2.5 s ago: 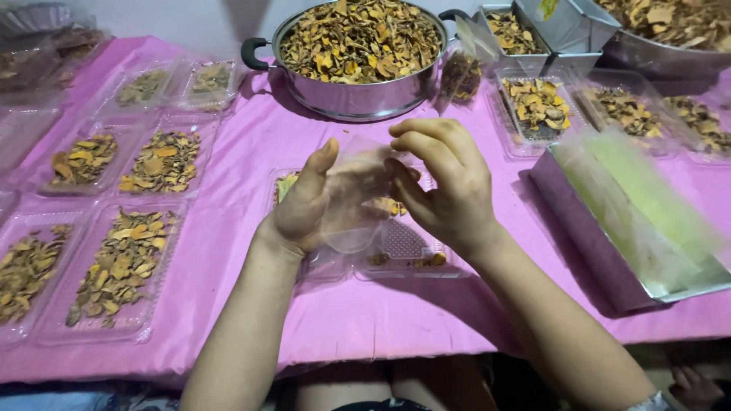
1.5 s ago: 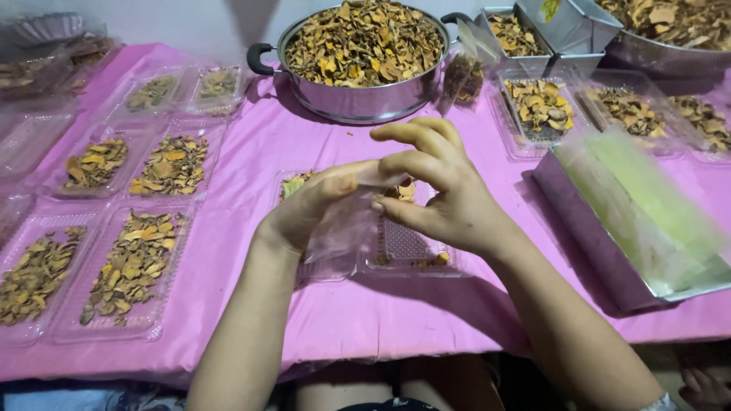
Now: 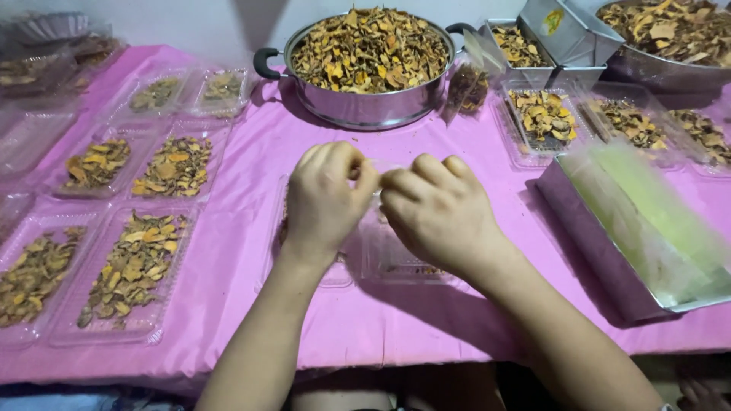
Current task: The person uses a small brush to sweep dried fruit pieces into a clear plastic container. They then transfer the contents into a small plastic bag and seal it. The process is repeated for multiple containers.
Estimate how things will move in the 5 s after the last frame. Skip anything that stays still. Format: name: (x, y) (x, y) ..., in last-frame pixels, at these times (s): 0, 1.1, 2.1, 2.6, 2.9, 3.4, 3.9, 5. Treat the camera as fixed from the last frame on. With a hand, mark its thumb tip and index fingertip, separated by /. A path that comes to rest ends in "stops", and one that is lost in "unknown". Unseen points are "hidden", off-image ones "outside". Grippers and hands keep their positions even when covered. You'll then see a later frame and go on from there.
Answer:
small clear plastic bag: (370, 211) (393, 186) (358, 172) (368, 174) (370, 174) (380, 183) (381, 181) (386, 177)
bunch of dried fruit pieces: (399, 205) (399, 205) (399, 205) (400, 183) (401, 173) (402, 159) (398, 163) (399, 166)
left hand: (363, 160)/(358, 175) (430, 243)/(405, 164) (394, 181)/(376, 148) (385, 192)/(359, 158) (389, 189)/(360, 156) (398, 200)/(369, 155) (397, 195)/(367, 151) (405, 200)/(374, 149)
right hand: (386, 198)/(391, 202) (403, 188)/(409, 189) (416, 167)/(420, 124) (373, 216)/(389, 202) (380, 198)/(383, 191) (399, 168)/(392, 144) (401, 172)/(389, 149) (401, 165)/(396, 141)

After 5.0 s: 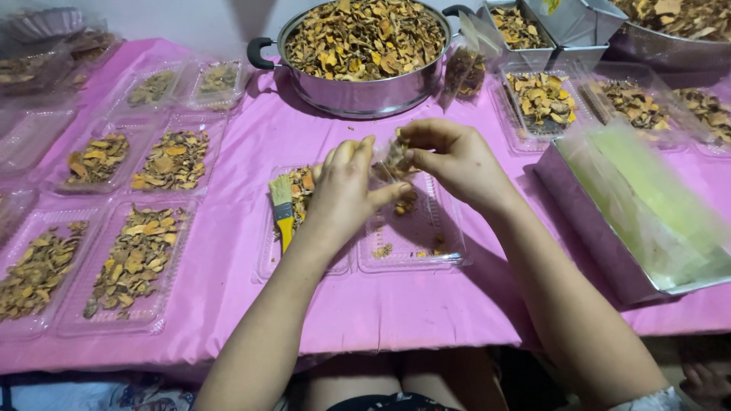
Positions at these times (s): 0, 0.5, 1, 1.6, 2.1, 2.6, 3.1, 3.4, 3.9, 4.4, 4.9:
small clear plastic bag: (387, 169) (386, 168) (352, 138) (362, 153) (352, 149) (351, 213) (347, 214) (345, 212) (382, 167) stops
bunch of dried fruit pieces: (397, 158) (388, 172) (355, 162) hidden hidden (337, 223) (332, 224) (329, 222) hidden hidden hidden
left hand: (407, 191)/(374, 139) (413, 196)/(372, 127) (357, 131)/(338, 102) (389, 164)/(356, 111) (381, 160)/(337, 111) (375, 174)/(380, 186) (389, 184)/(379, 199) (387, 185)/(376, 196) (406, 189)/(369, 131) (411, 189)/(373, 131) (413, 186)/(373, 130)
right hand: (403, 156)/(397, 131) (439, 147)/(413, 137) (419, 160)/(405, 132) (402, 192)/(398, 178) (407, 186)/(398, 181) (391, 191)/(392, 183) (409, 247)/(389, 198) (421, 207)/(395, 202) (421, 153)/(414, 137) (411, 140)/(414, 122) (431, 160)/(401, 133)

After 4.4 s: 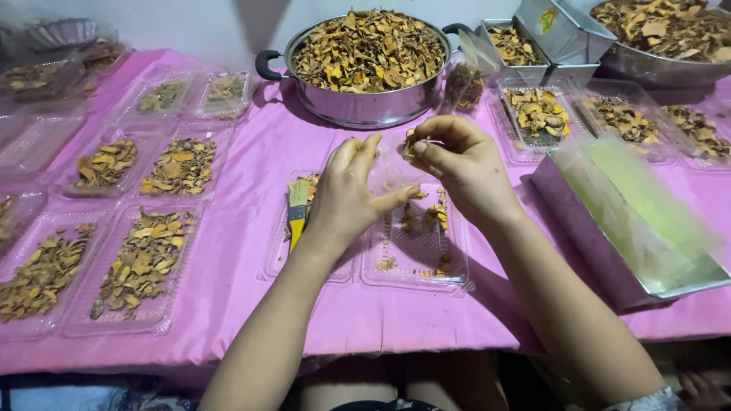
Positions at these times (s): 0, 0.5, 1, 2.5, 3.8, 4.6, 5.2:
small clear plastic bag: (392, 174) (389, 173) (358, 210) (364, 205) (386, 172) (369, 175) (368, 213)
bunch of dried fruit pieces: hidden hidden (354, 217) (358, 213) hidden (369, 190) (363, 220)
left hand: (415, 193)/(379, 138) (417, 189)/(379, 136) (376, 156)/(382, 180) (390, 162)/(382, 192) (412, 189)/(377, 130) (376, 144)/(383, 132) (399, 168)/(393, 196)
right hand: (416, 146)/(419, 129) (435, 165)/(407, 139) (390, 215)/(391, 201) (424, 206)/(407, 204) (419, 142)/(424, 119) (425, 167)/(412, 149) (391, 194)/(390, 188)

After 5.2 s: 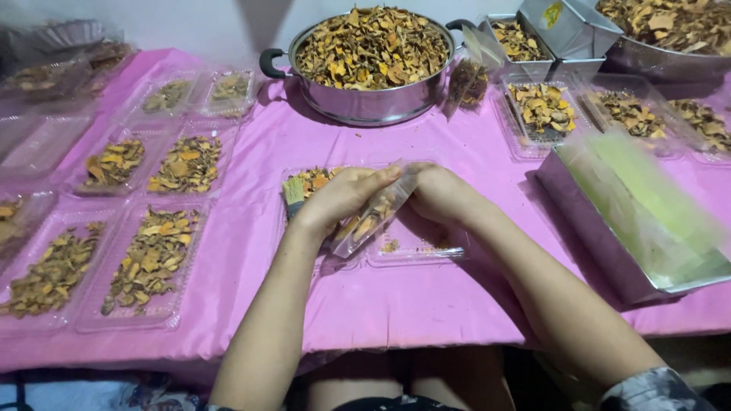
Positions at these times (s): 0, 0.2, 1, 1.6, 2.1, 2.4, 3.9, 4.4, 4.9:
small clear plastic bag: (372, 215) (370, 208) (366, 208) (399, 175) (383, 173) (374, 213) (387, 196) (376, 203) (400, 181)
bunch of dried fruit pieces: (367, 221) (368, 214) (365, 212) (389, 181) (375, 206) (367, 220) hidden (373, 207) (387, 186)
left hand: (403, 170)/(397, 198) (402, 153)/(400, 183) (389, 161)/(388, 187) (428, 197)/(389, 139) (415, 174)/(384, 136) (412, 173)/(398, 186) (435, 183)/(416, 161) (409, 169)/(395, 172) (424, 194)/(394, 152)
right hand: (395, 194)/(393, 189) (425, 185)/(410, 167) (418, 204)/(402, 201) (433, 145)/(431, 128) (450, 136)/(431, 104) (436, 186)/(425, 170) (432, 160)/(417, 146) (421, 207)/(417, 207) (425, 161)/(420, 149)

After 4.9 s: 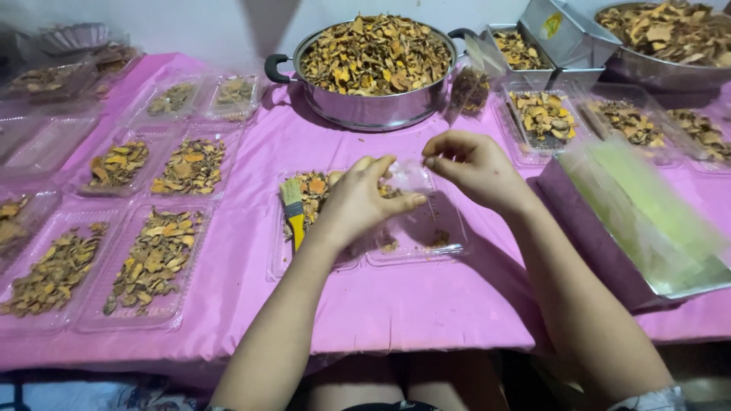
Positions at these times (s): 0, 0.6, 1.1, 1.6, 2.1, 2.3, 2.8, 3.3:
small clear plastic bag: (400, 186) (383, 192) (381, 194) (398, 192) (387, 188) stops
bunch of dried fruit pieces: (387, 191) (374, 210) (364, 224) (387, 197) (383, 195) (382, 194) (379, 192) (384, 182)
left hand: (424, 199)/(394, 158) (411, 187)/(384, 170) (411, 188)/(385, 173) (420, 210)/(396, 172) (411, 200)/(381, 171) (412, 200)/(382, 169) (416, 203)/(386, 164) (431, 197)/(374, 124)
right hand: (425, 167)/(420, 155) (426, 225)/(434, 230) (435, 241)/(439, 240) (437, 177)/(434, 173) (431, 243)/(442, 231) (434, 239)/(443, 226) (438, 208)/(434, 205) (410, 190)/(400, 168)

